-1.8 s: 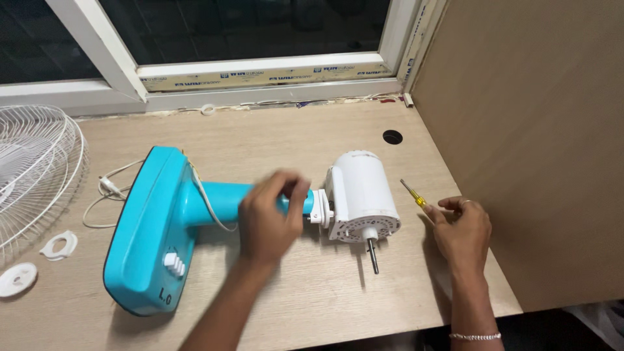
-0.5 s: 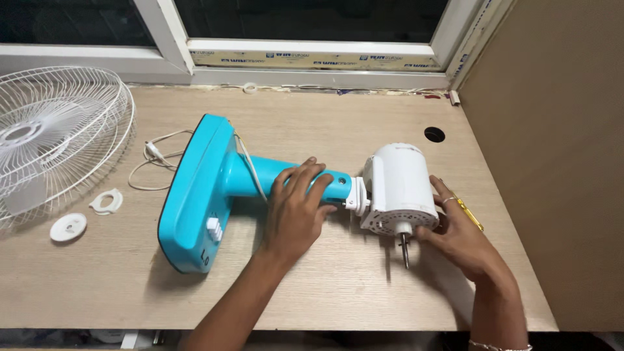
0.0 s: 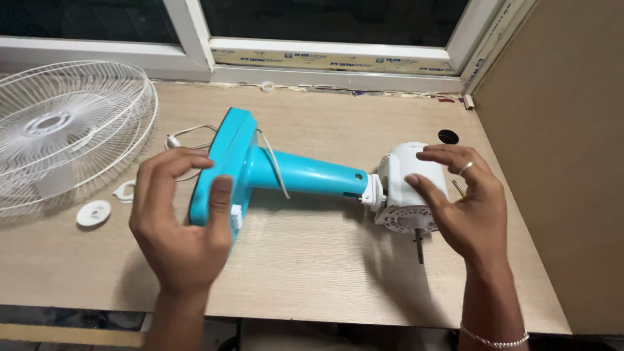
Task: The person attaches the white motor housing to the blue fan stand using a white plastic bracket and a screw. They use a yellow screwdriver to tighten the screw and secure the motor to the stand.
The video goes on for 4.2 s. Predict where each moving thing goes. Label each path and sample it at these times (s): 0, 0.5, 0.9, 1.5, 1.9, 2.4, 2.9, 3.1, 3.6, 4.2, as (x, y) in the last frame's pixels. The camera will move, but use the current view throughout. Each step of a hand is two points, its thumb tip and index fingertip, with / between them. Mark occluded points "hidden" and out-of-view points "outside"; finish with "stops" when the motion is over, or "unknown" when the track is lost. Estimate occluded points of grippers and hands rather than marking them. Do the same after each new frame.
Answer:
blue fan stand with white motor housing: (304, 175) (286, 170) (296, 172) stops
white power cord with plug: (187, 143) (187, 143) (187, 143) (197, 139) (178, 55) (241, 67) (278, 124) (287, 131) (311, 144) (293, 226)
left hand: (234, 177)/(207, 169) (224, 231)/(186, 176) (184, 173)/(156, 135) (183, 157)/(191, 151) (176, 74)/(165, 68) (242, 77)/(235, 63) (253, 124)/(259, 123) (261, 93)/(273, 127) (268, 85)/(280, 130) (123, 42)/(189, 74)
right hand: (409, 181)/(422, 157) (272, 149)/(277, 130) (268, 144)/(267, 129) (267, 145)/(267, 126) (264, 151)/(265, 126) (271, 150)/(273, 125) (297, 232)/(302, 205) (293, 224)/(307, 197) (285, 207)/(294, 206) (291, 254)/(285, 234)

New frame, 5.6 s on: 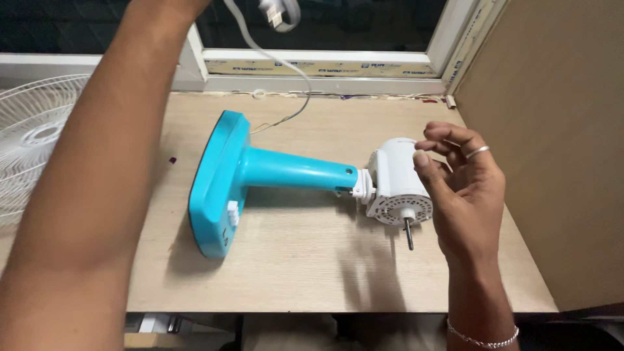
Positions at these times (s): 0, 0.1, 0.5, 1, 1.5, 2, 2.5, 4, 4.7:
white power cord with plug: (239, 63) (233, 47) (255, 107) (275, 100) stops
small white plastic knob: hidden hidden hidden hidden (334, 194) (339, 212) (346, 189) (354, 195) (347, 201)
right hand: (416, 157)/(430, 132) (429, 164)/(440, 146) (444, 198)/(433, 166) (399, 254)/(425, 165) (406, 220)/(408, 173) (427, 209)/(427, 165) (429, 158)/(442, 141) (351, 205)/(354, 204) (354, 209)/(350, 229)

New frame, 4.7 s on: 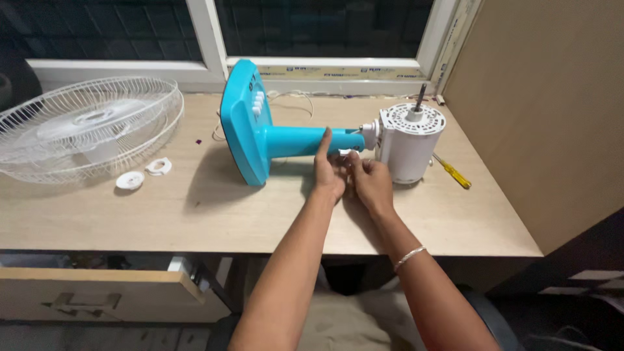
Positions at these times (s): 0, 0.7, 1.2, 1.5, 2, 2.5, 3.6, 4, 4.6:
yellow screwdriver: (451, 171) (451, 171) (451, 171) (451, 171) (451, 171) (451, 171) (404, 167) (360, 162) (349, 162)
small white plastic knob: (346, 153) (349, 154) (347, 157) (349, 158) (352, 167) (403, 204) (389, 207) stops
right hand: (352, 154)/(350, 175) (346, 157)/(352, 155) (353, 162)/(354, 154) (360, 160)/(362, 153) (341, 169)/(347, 156) (397, 207)/(408, 197) (402, 180)/(406, 167) (356, 172)/(356, 154) (340, 165)/(341, 153)

